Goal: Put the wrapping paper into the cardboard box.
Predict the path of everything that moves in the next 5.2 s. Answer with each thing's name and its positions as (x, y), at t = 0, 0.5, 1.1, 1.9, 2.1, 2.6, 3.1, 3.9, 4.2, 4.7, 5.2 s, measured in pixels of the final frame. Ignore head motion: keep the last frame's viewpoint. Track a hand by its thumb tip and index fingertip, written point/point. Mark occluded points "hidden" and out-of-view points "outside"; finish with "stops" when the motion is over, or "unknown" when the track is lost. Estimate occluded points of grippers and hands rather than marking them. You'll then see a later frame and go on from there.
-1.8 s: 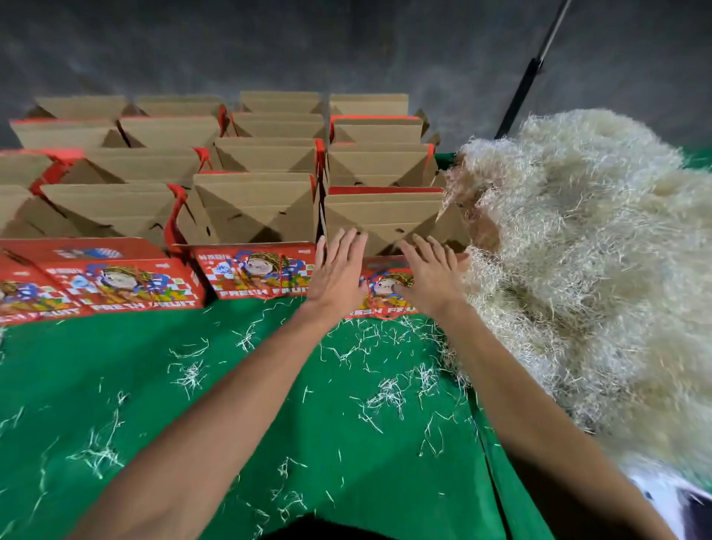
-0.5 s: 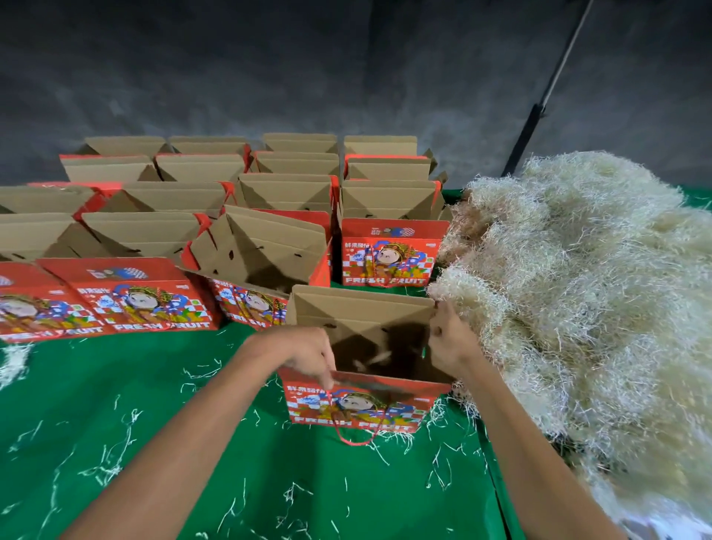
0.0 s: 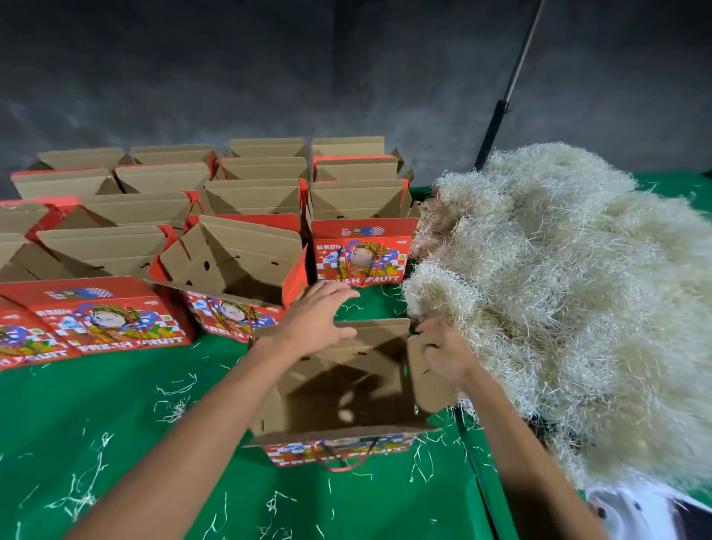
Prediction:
red cardboard fruit box: (345, 392) (315, 409) (333, 402) stops
clump of white shredded paper: hidden hidden (444, 273) (419, 267) (408, 254) (343, 254) (293, 267) (279, 304) (290, 289) (291, 265) (262, 250)
left hand: (357, 330)/(358, 294) (410, 319)/(383, 335) (442, 284)/(438, 255) (407, 240)/(404, 266) (391, 246)/(404, 258) (322, 239)/(346, 247) (282, 254)/(293, 263) (247, 280)/(261, 299) (277, 285)/(274, 302) (269, 261)/(277, 265) (246, 263)/(268, 266)
right hand: (433, 354)/(418, 331) (407, 336)/(396, 336) (431, 304)/(438, 271) (415, 272)/(413, 260) (406, 254)/(401, 250) (372, 229)/(363, 231) (298, 263)/(287, 266) (288, 270)/(287, 292) (304, 252)/(304, 270) (295, 257)/(293, 276) (258, 255)/(263, 253)

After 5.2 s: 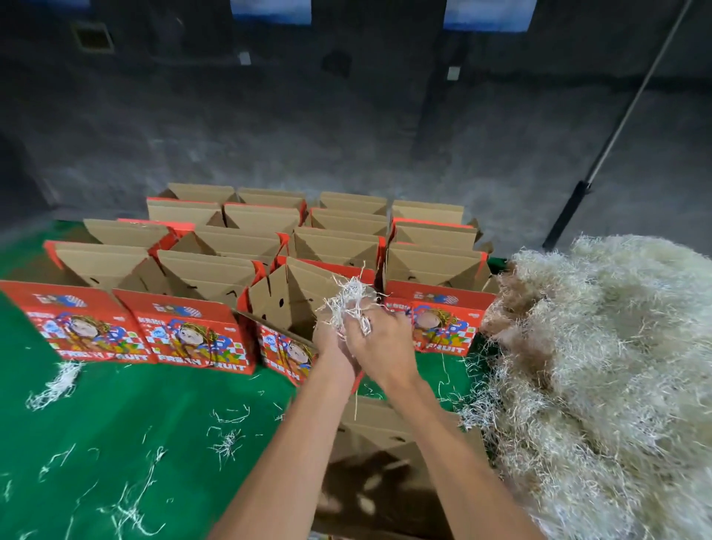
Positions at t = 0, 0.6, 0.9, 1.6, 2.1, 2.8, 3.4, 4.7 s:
clump of white shredded paper: (352, 307) (366, 305) (360, 310) (366, 342) (364, 340) (383, 341) (378, 365) (387, 367)
left hand: (332, 316)/(352, 323) (353, 326)/(352, 316) (345, 288)/(353, 299) (359, 333)/(370, 334) (351, 310)/(343, 317) (362, 306)/(347, 315) (364, 314)/(363, 332) (336, 316)/(339, 337)
right hand: (351, 314)/(353, 311) (383, 264)/(382, 291) (379, 306)/(371, 319) (382, 297)/(378, 332) (374, 333)/(366, 346) (402, 290)/(401, 300) (388, 317)/(394, 342) (457, 327)/(443, 364)

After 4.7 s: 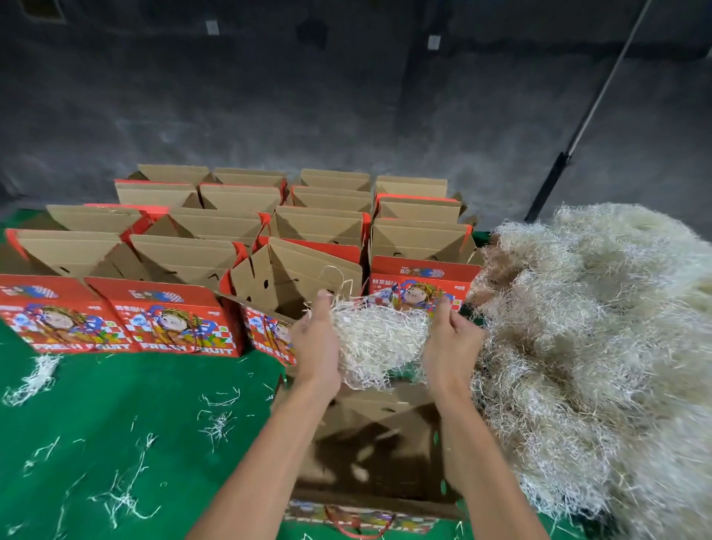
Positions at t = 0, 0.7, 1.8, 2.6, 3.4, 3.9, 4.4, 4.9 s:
clump of white shredded paper: (376, 341) (357, 359) (365, 363) (365, 373) (362, 406) (370, 396) (378, 393) (376, 387)
left hand: (322, 293)/(326, 314) (293, 306)/(306, 336) (337, 319)/(352, 331) (299, 316)/(299, 335) (330, 327)/(310, 362) (334, 323)/(338, 330) (356, 315)/(372, 324) (367, 327)/(382, 326)
right hand: (444, 298)/(431, 335) (441, 309)/(436, 356) (402, 322)/(392, 363) (436, 323)/(434, 359) (423, 299)/(435, 355) (410, 305)/(403, 320) (384, 313)/(396, 319) (408, 319)/(392, 359)

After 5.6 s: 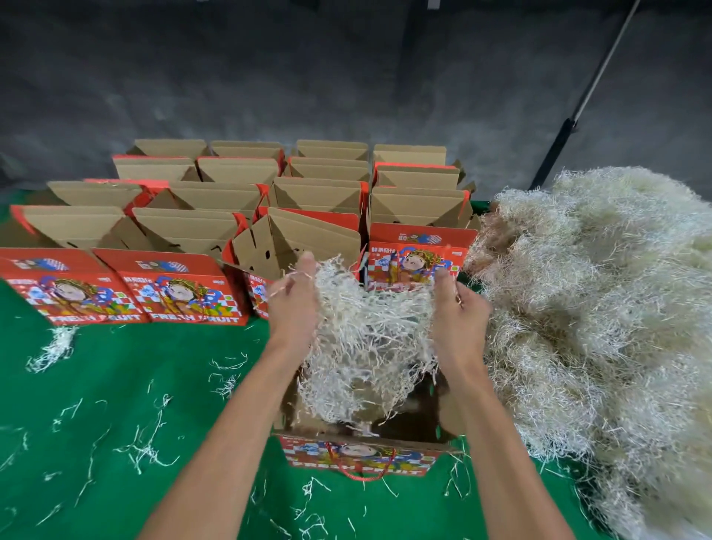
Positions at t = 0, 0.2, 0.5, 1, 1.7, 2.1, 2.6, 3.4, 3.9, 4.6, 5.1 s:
clump of white shredded paper: (365, 343) (367, 354) (368, 347) (377, 357) (360, 350) (370, 347) (369, 336) (376, 359) (387, 351) (368, 347) (371, 364)
left hand: (309, 251)/(307, 289) (359, 265)/(367, 286) (304, 259)/(308, 286) (375, 300)/(389, 312) (294, 285)/(288, 304) (311, 298)/(303, 329) (415, 392)/(382, 360) (370, 344)/(347, 333) (364, 343)/(356, 318) (378, 340)/(340, 322) (352, 371)/(328, 375)
right hand: (443, 269)/(428, 304) (383, 279)/(381, 282) (422, 276)/(428, 316) (397, 270)/(403, 317) (445, 260)/(447, 310) (396, 237)/(420, 290) (369, 215)/(386, 261) (397, 295)/(422, 341) (425, 258)/(437, 313) (390, 291)/(400, 327) (402, 332)/(417, 354)

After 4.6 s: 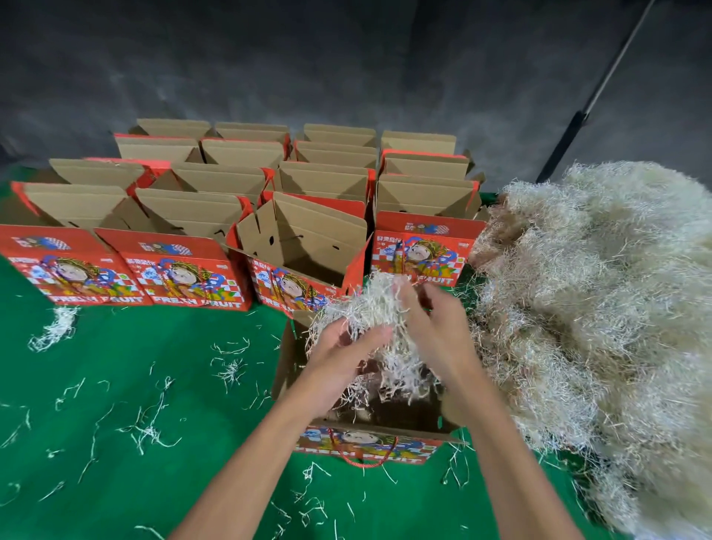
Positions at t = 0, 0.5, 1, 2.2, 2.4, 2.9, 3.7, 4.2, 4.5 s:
clump of white shredded paper: (376, 336) (378, 353) (368, 387) (365, 406) (367, 404) (355, 410) (362, 407) (363, 412) (361, 414)
left hand: (388, 329)/(347, 310) (359, 359)/(334, 363) (364, 335)/(364, 312) (331, 413)/(324, 412) (338, 403)/(348, 380) (315, 417)/(315, 410) (342, 410)/(349, 405) (324, 412)/(331, 395) (334, 413)/(345, 403)
right hand: (402, 280)/(409, 317) (411, 322)/(425, 344) (388, 331)/(402, 313) (389, 411)/(394, 410) (381, 401)/(380, 395) (372, 439)/(377, 426) (384, 424)/(386, 415) (392, 432)/(401, 430) (383, 403)/(383, 401)

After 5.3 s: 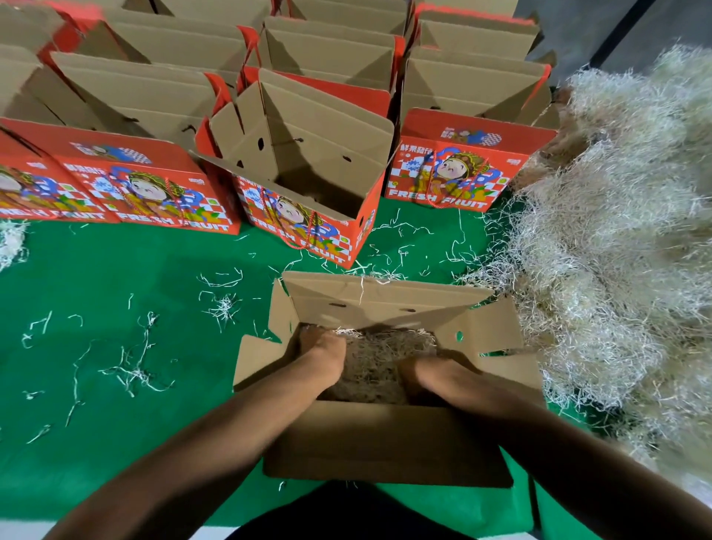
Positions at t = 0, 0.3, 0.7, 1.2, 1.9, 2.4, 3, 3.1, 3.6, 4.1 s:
red cardboard fruit box: (384, 379) (384, 379) (384, 379) (384, 379) (384, 379) (384, 379) (384, 379) (384, 379) (384, 379) (401, 375)
clump of white shredded paper: (373, 365) (372, 365) (366, 364) (365, 366) (371, 366) (375, 371) (377, 371) (377, 372) (377, 372) (411, 385)
left hand: (329, 359)/(331, 351) (332, 354)/(347, 345) (326, 374)/(326, 370) (329, 352)/(338, 342) (328, 370)/(336, 359) (332, 370)/(348, 354) (339, 367)/(363, 341) (336, 370)/(354, 351) (346, 357)/(345, 352) (423, 309)/(432, 286)
right hand: (411, 392)/(407, 382) (407, 380)/(407, 370) (368, 386)/(341, 347) (369, 364)/(371, 358) (373, 369)/(356, 352) (391, 356)/(398, 360) (406, 395)/(405, 386) (411, 404)/(408, 394) (413, 355)/(407, 349) (477, 312)/(467, 298)

